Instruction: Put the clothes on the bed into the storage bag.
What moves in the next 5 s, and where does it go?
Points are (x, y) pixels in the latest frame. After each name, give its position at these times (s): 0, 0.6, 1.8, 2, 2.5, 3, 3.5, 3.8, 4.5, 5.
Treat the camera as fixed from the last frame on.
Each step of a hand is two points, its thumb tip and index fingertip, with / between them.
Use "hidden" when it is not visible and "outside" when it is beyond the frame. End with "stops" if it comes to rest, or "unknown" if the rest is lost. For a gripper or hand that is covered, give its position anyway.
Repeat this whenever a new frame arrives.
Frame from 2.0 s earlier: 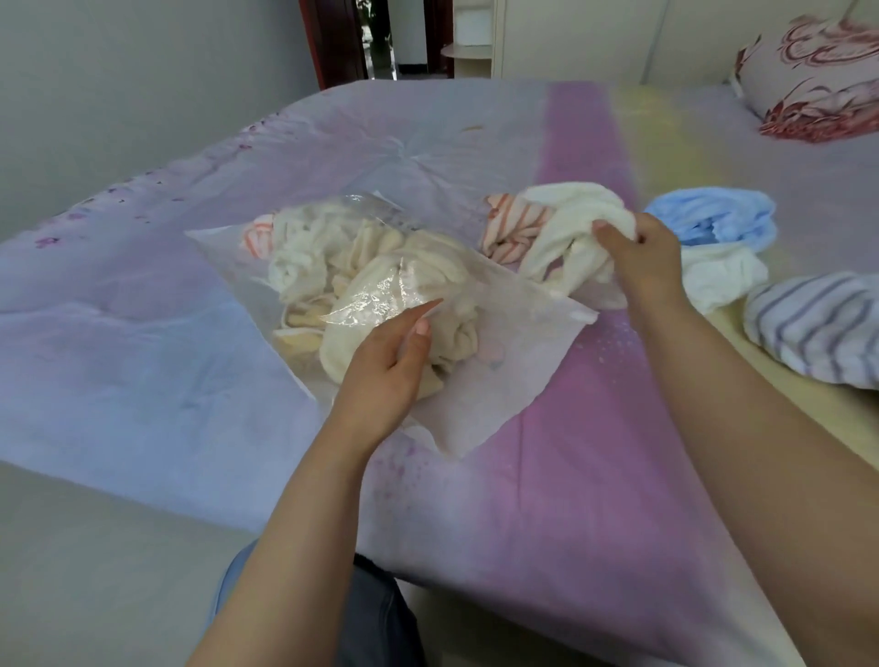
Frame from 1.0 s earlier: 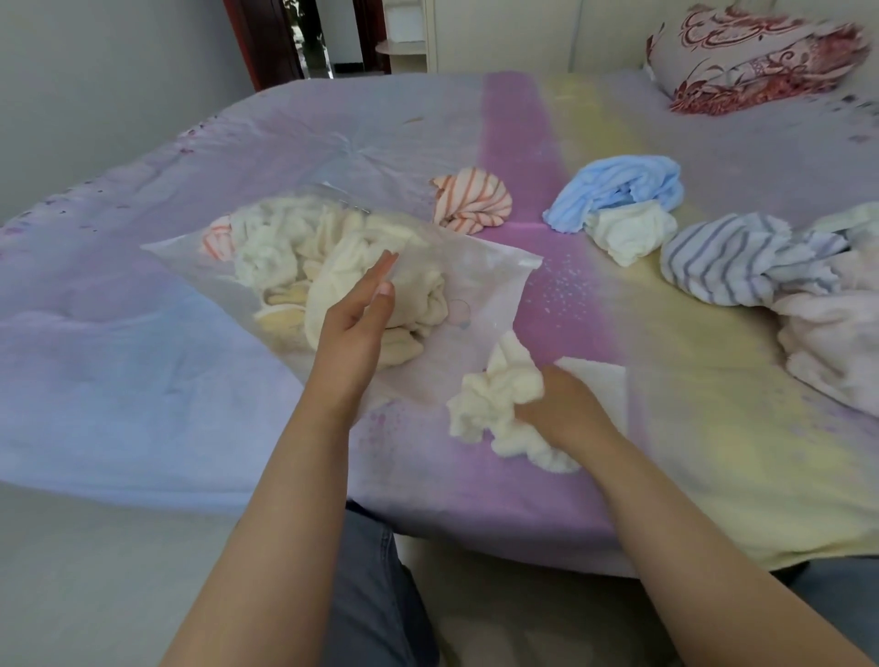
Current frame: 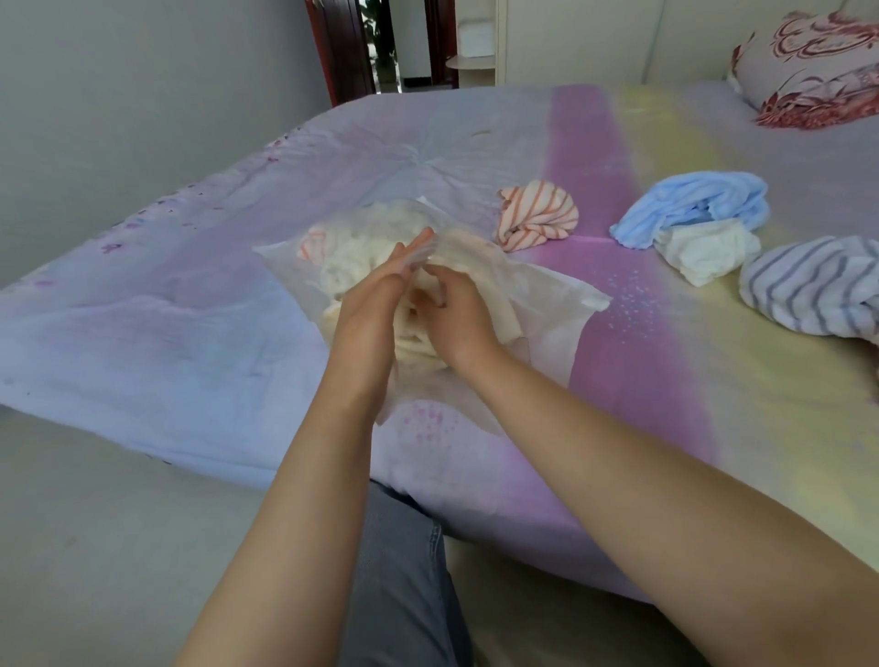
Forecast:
clear plastic storage bag: (426, 303) (425, 293) (404, 314) (414, 309) (413, 282) (413, 282) (413, 282) (418, 282) (467, 308) (471, 305)
cream towel: (419, 319) (421, 290) (448, 271) (448, 271) (448, 271) (448, 271) (448, 271) (448, 271) hidden hidden
orange-striped towel: (537, 215) (537, 215) (537, 215) (537, 215) (537, 215) (528, 224) (576, 238) (628, 247) (563, 348) (541, 314)
left hand: (405, 276)/(444, 247) (400, 234)/(439, 205) (439, 299)/(423, 252) (443, 288)/(432, 253) (453, 289)/(457, 267) (451, 291)/(460, 272) (455, 303)/(467, 289) (464, 276)/(483, 270) (542, 263)/(550, 232) (559, 265)/(546, 244)
right hand: (418, 291)/(405, 279) (420, 319)/(420, 263) (521, 333)/(526, 271) (511, 329)/(502, 302) (542, 261)/(533, 220) (506, 258)/(519, 250) (583, 266)/(588, 243) (658, 304)/(629, 264) (500, 373)/(509, 322) (467, 326)/(481, 287)

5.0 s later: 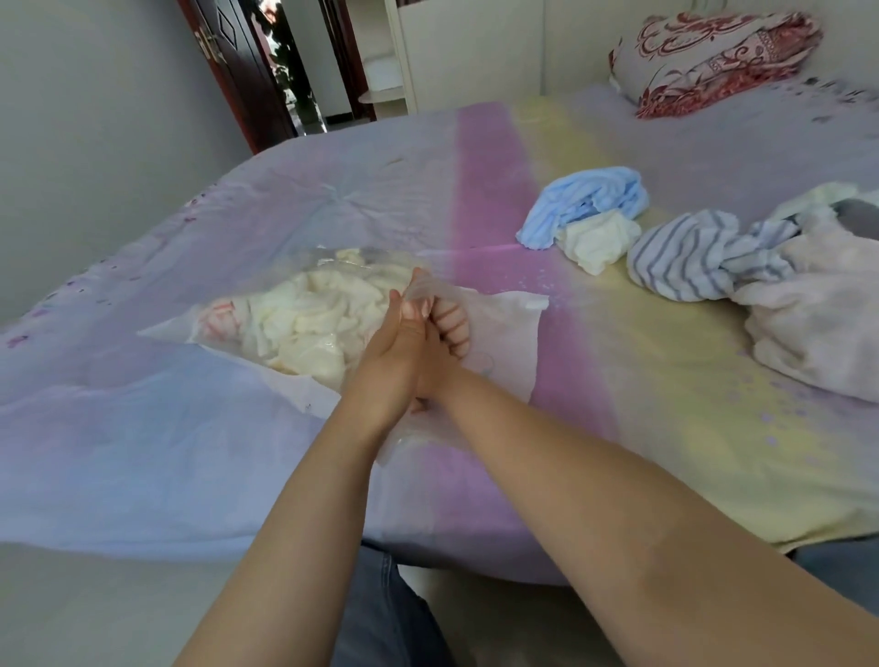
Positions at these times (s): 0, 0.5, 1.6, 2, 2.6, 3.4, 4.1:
orange-striped towel: (442, 330) (425, 319) stops
pale pink towel: (820, 309) (820, 309) (656, 379) (588, 413) (482, 402) (456, 418) (371, 340)
left hand: (415, 290)/(415, 270) (470, 287)/(456, 262) (466, 307)/(461, 293) (441, 308)/(467, 310) (441, 306)/(435, 272) (422, 335)/(421, 304) (397, 318)/(425, 305)
right hand: (381, 354)/(392, 314) (662, 336)/(682, 307) (624, 436)/(649, 383) (584, 431)/(656, 366) (510, 431)/(475, 372) (441, 437)/(478, 359) (407, 367)/(394, 354)

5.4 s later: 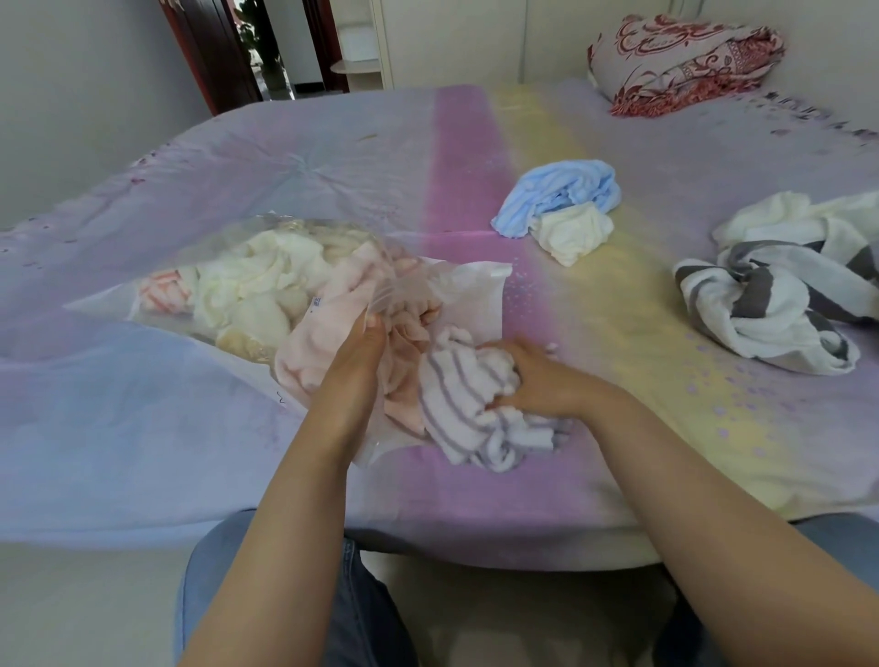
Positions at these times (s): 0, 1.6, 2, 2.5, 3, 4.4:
clear plastic storage bag: (309, 316) (313, 310) (326, 318) (341, 312) (340, 312) (315, 309)
towel with thin gray stripes: (474, 402) (355, 330) (342, 335) stops
white towel with wide dark stripes: (776, 303) (776, 303) (776, 303) (787, 296) (627, 338) (483, 375)
left hand: (380, 309)/(408, 290) (315, 302)/(344, 313) (405, 292)/(437, 313) (456, 301)/(448, 268) (447, 307)/(454, 282) (436, 301)/(458, 310)
right hand: (469, 410)/(472, 357) (336, 381)/(318, 361) (549, 367)/(535, 356) (703, 354)/(762, 316) (551, 347)/(569, 323) (454, 453)/(459, 375)

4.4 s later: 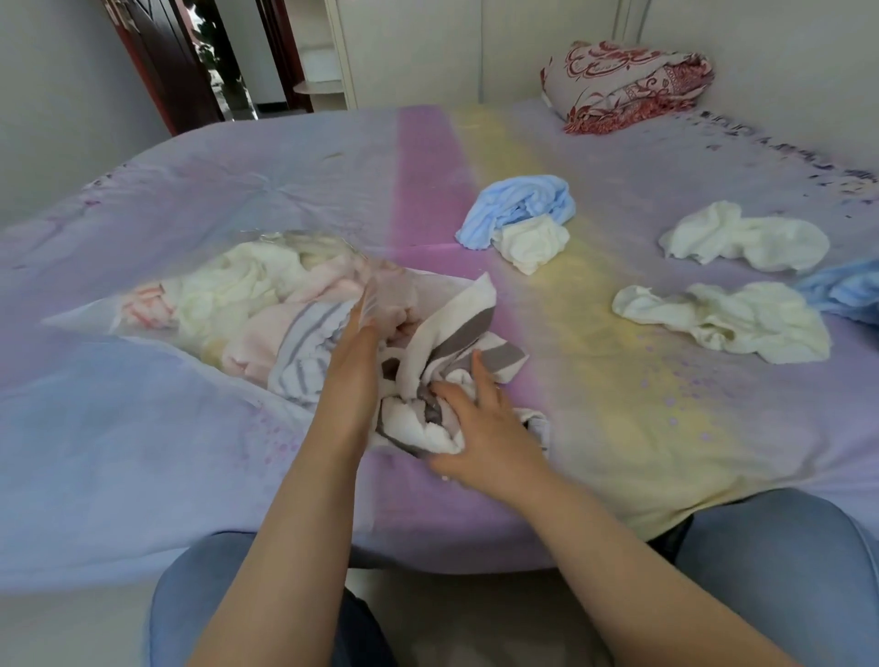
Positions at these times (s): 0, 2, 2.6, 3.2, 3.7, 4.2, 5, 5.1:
clear plastic storage bag: (282, 323) (265, 332) (266, 309) (293, 328) (305, 316) (319, 317) (306, 320) (309, 319)
white towel with wide dark stripes: (446, 378) (382, 359) (391, 327) (399, 301) stops
pale yellow towel: (735, 319) (735, 319) (735, 319) (735, 319) (735, 319) (636, 284) (481, 350) (461, 358)
left hand: (399, 311)/(421, 319) (349, 319)/(355, 294) (322, 297)/(335, 268) (343, 312)/(356, 284) (387, 290)/(415, 300) (418, 284)/(429, 289) (365, 299)/(385, 299) (360, 298)/(371, 292)
right hand: (425, 458)/(427, 382) (357, 432)/(352, 356) unknown

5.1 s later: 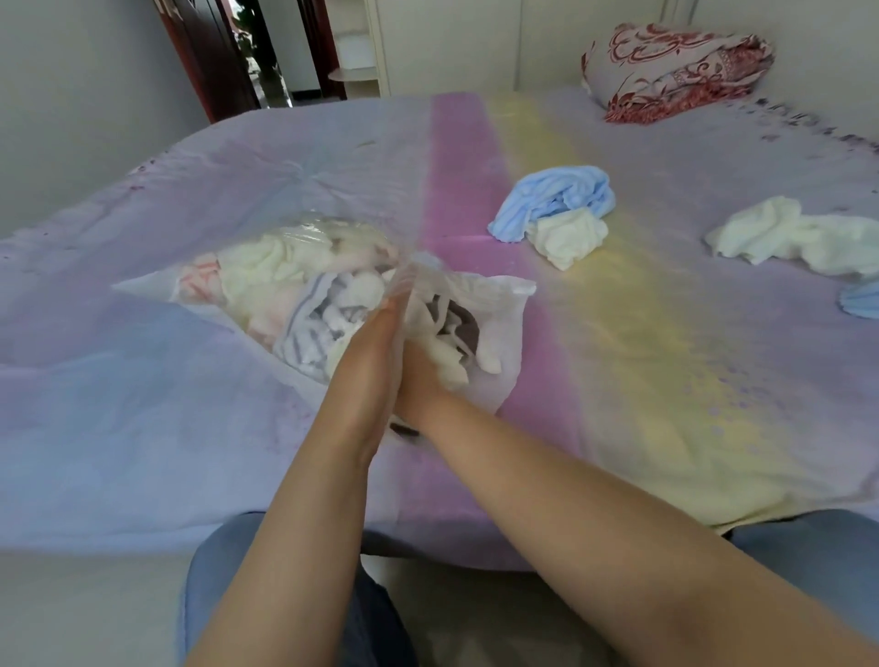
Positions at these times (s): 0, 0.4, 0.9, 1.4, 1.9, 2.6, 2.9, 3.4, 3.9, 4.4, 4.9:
clear plastic storage bag: (343, 309) (339, 312) (344, 308) (337, 302) (325, 307) (333, 303) (342, 309) (354, 304) (357, 303) (360, 299) (352, 292)
pale yellow towel: (495, 358) (413, 388) (365, 362) (402, 328) (402, 328) (402, 328) (402, 328) hidden hidden hidden hidden
small white towel: (566, 237) (566, 237) (566, 237) (566, 237) (561, 239) (518, 365) (514, 372) (446, 373) (413, 307) (389, 313) (387, 285)
left hand: (395, 291)/(404, 284) (375, 309)/(394, 292) (396, 299)/(414, 292) (428, 281)/(442, 279) (430, 291)/(441, 272) (425, 288)/(438, 278) (400, 304)/(413, 286) (386, 336)/(383, 309) (381, 333)/(386, 306) (333, 299)/(343, 276) (367, 314)/(368, 283)

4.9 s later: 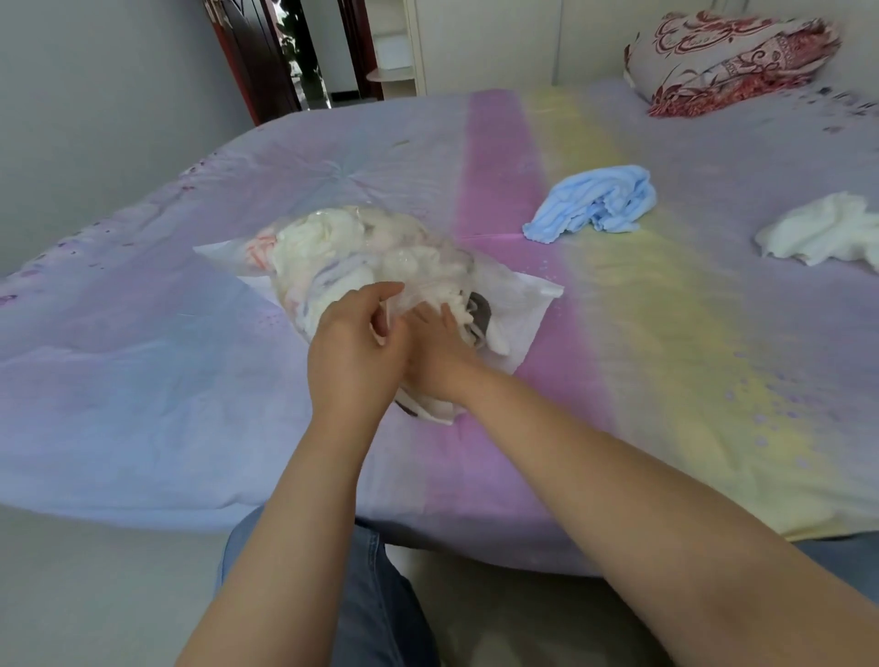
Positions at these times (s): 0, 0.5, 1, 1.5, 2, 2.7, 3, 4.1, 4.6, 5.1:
clear plastic storage bag: (385, 289) (373, 308) (373, 308) (373, 308) (373, 308) (373, 308) (373, 308) (378, 286) (383, 295) (344, 287)
off-white towel: (821, 231) (821, 231) (821, 231) (845, 210) (847, 208) (677, 264) (585, 232) (418, 311) (436, 308) hidden
light blue towel: (592, 201) (592, 201) (592, 201) (615, 194) (628, 197) (590, 309) stops
light blue ribbed towel: outside outside outside (831, 247) (805, 241) (658, 333) (735, 342) (735, 342) (661, 302) (446, 297)
left hand: (400, 309)/(401, 279) (681, 352)/(686, 314) (752, 348)/(748, 316) (642, 219)/(640, 204) (648, 235)/(627, 228) (552, 368)/(554, 320) (425, 334)/(397, 293) (336, 282)/(346, 301) (392, 293)/(397, 307) (403, 308)/(409, 302)
right hand: (385, 348)/(376, 337) (816, 343)/(835, 308) outside (817, 242)/(818, 254) (800, 248)/(821, 248) (657, 291)/(664, 278) (604, 240)/(608, 231) (356, 302)/(351, 301) (637, 348)/(704, 291) (460, 333)/(466, 307)

